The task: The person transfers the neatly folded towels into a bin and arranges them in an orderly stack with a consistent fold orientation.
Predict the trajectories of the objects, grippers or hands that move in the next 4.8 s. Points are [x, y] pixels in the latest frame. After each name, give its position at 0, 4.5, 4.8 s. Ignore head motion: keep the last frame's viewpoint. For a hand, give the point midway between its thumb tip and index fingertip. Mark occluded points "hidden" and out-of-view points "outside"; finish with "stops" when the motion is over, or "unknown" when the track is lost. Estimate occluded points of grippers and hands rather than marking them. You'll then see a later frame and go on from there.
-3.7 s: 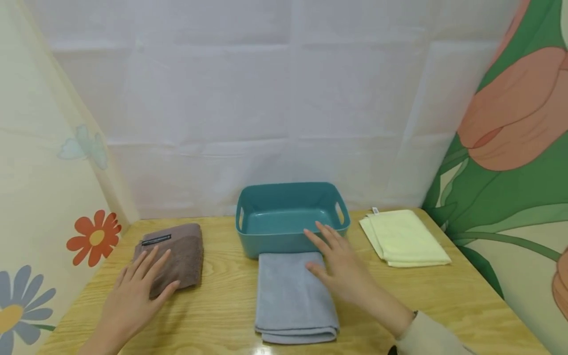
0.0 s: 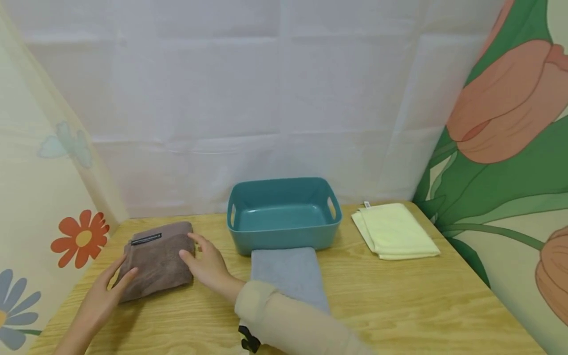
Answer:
right hand: [184, 243] [187, 266] [190, 265]

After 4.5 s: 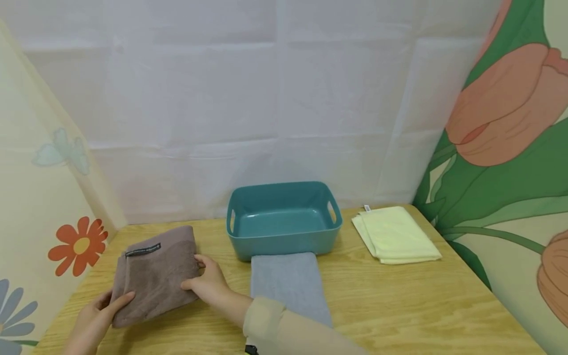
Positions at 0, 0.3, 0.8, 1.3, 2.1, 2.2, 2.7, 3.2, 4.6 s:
brown folded towel with black label: [157, 276] [159, 276] [163, 275] [167, 277] [176, 282] [177, 283] [185, 285] [197, 288] [235, 290]
right hand: [187, 272] [189, 271] [195, 271] [201, 275] [212, 281] [214, 281] [222, 285] [235, 287] [273, 291]

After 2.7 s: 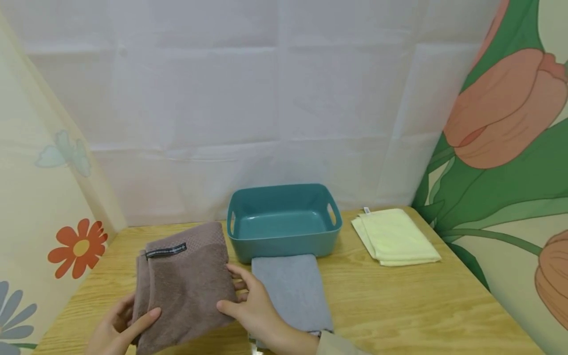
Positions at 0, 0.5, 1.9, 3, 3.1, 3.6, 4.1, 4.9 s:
brown folded towel with black label: [186, 287] [198, 289] [236, 291] [263, 294] [265, 293] [278, 291] [285, 286] [287, 278]
left hand: [154, 299] [166, 300] [206, 303] [233, 305] [235, 304] [249, 299] [256, 294] [258, 287]
right hand: [223, 286] [236, 288] [275, 292] [303, 297] [306, 297] [318, 297] [326, 294] [326, 285]

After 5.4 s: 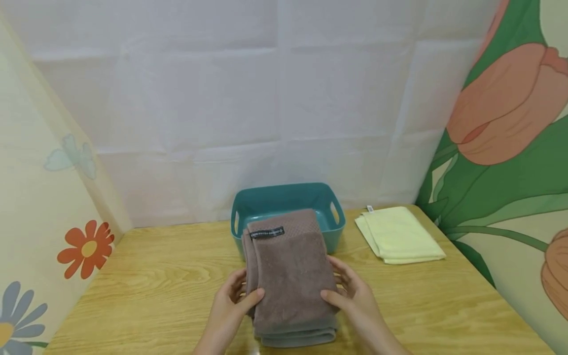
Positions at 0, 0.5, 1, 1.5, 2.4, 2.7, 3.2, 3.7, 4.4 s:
brown folded towel with black label: [289, 271] [288, 262] [288, 256] [288, 250] [285, 241] [284, 238] [283, 235] [282, 229] [284, 223]
left hand: [262, 277] [262, 272] [262, 265] [264, 260] [262, 251] [261, 249] [259, 244] [257, 239] [260, 233]
right hand: [328, 275] [326, 268] [325, 262] [325, 257] [323, 248] [321, 245] [320, 243] [318, 237] [319, 230]

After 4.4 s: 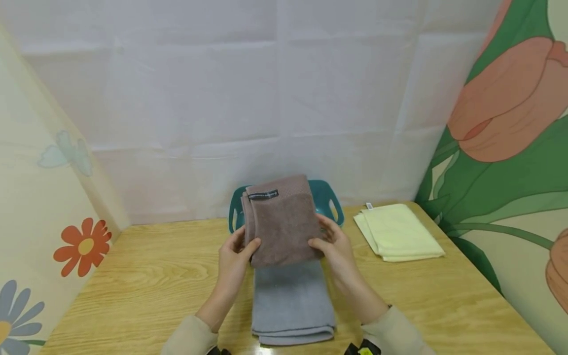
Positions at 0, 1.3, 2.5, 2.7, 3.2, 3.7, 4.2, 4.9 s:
brown folded towel with black label: [281, 222] [283, 210] [284, 201] stops
left hand: [258, 232] [261, 219] [263, 209] stops
right hand: [317, 229] [318, 217] [318, 207] [318, 206] [319, 202] [316, 203] stops

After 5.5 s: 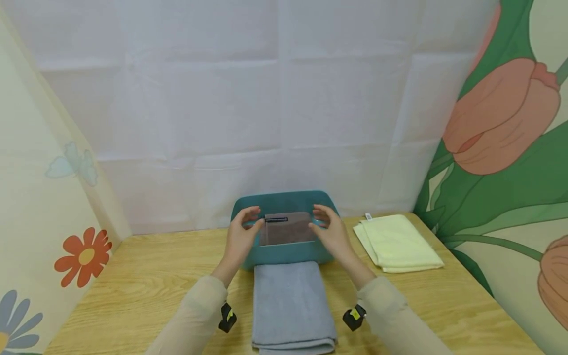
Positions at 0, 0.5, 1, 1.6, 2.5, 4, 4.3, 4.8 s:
left hand: [265, 215] [264, 219] [263, 220] [261, 237] [256, 270] [262, 293] stops
right hand: [316, 216] [319, 215] [319, 221] [322, 234] [325, 254] [339, 282] [339, 286] [338, 290]

